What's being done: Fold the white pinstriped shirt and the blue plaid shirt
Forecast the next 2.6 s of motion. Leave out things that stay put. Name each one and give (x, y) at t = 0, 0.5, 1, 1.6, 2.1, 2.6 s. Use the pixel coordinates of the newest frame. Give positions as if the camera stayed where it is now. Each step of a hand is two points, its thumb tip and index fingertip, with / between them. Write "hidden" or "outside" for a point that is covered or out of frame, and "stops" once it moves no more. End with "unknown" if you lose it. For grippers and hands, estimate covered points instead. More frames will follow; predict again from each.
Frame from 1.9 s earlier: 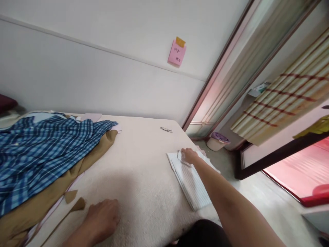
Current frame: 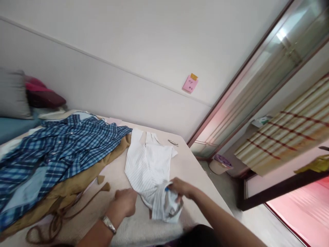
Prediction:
white pinstriped shirt: (152, 172) (151, 96) (103, 172) (103, 172) (108, 165) (110, 164)
right hand: (168, 187)/(170, 189) (157, 61)/(151, 51) (130, 195)/(127, 196) (146, 194)/(146, 196) stops

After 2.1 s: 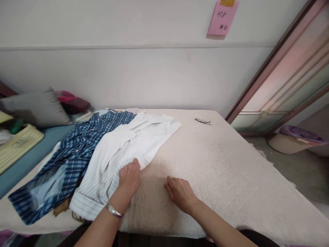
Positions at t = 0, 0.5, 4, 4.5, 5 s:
white pinstriped shirt: (123, 156) (124, 156) (129, 160) stops
left hand: (133, 169)/(136, 165) (138, 164)/(140, 165) (158, 184)/(155, 181) (158, 183)/(155, 182) (160, 178)/(159, 178)

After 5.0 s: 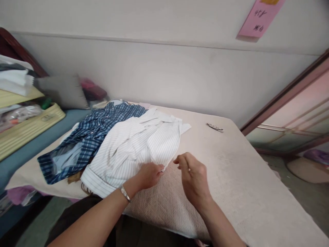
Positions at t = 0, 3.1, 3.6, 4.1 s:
white pinstriped shirt: (136, 148) (174, 172) (164, 219) (263, 3)
right hand: (182, 159)/(177, 163) outside/(323, 199) (301, 168)/(323, 186) unknown

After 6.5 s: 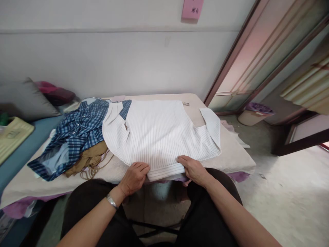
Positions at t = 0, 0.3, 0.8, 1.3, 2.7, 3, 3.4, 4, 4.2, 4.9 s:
white pinstriped shirt: (159, 137) (158, 138) (156, 141) (157, 142) (150, 136) (156, 133) (158, 135) (155, 132) (161, 134) (163, 135)
left hand: (144, 174)/(151, 170) (147, 172)/(147, 172) (141, 142)/(137, 135) (141, 142)/(137, 135) (126, 122)/(128, 125) (152, 148)/(152, 146) (155, 161)/(153, 158) (131, 143)/(133, 146) (131, 154)/(130, 156) (133, 167)/(136, 165)
right hand: (186, 166)/(176, 163) (187, 168)/(179, 166) (176, 141)/(180, 133) (183, 136)/(190, 134) (140, 108)/(141, 109) (151, 114)/(153, 113) (148, 113)/(151, 113) (147, 133)/(148, 129) (145, 145)/(146, 139) (156, 140)/(159, 135)

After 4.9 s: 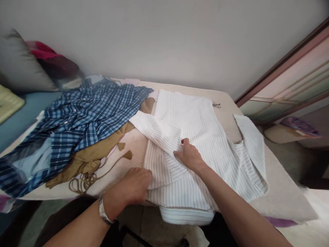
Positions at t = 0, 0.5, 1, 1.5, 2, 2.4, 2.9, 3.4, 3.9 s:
left hand: (143, 188)/(147, 184) (147, 190)/(149, 187) (150, 197)/(145, 190) (145, 192)/(146, 192) (146, 194)/(147, 194) (155, 173)/(153, 174) (153, 168)/(157, 166) stops
right hand: (176, 150)/(181, 143) (186, 151)/(186, 143) (185, 154)/(186, 144) (188, 155)/(187, 146) (192, 153)/(189, 145) (190, 153)/(189, 147) (151, 135)/(152, 132) (229, 128)/(235, 121) (168, 121)/(173, 119)

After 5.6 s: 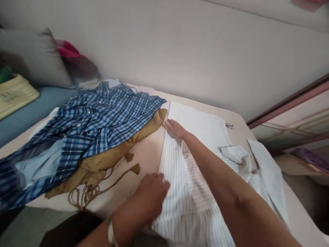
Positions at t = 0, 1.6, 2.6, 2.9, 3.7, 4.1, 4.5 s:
white pinstriped shirt: (198, 172) (205, 180) (207, 183) (203, 180) (191, 167) (192, 167) (191, 165)
left hand: (160, 195)/(164, 191) (188, 222)/(190, 201) (184, 223)/(187, 212) (188, 233)/(186, 215) (189, 215)/(189, 210) (181, 216)/(182, 216) (177, 211)/(177, 214)
right hand: (164, 123)/(167, 119) (266, 143)/(267, 146) (309, 135)/(303, 138) (212, 107)/(208, 108) (173, 118)/(172, 114) (178, 112)/(178, 110) (176, 111)/(178, 107)

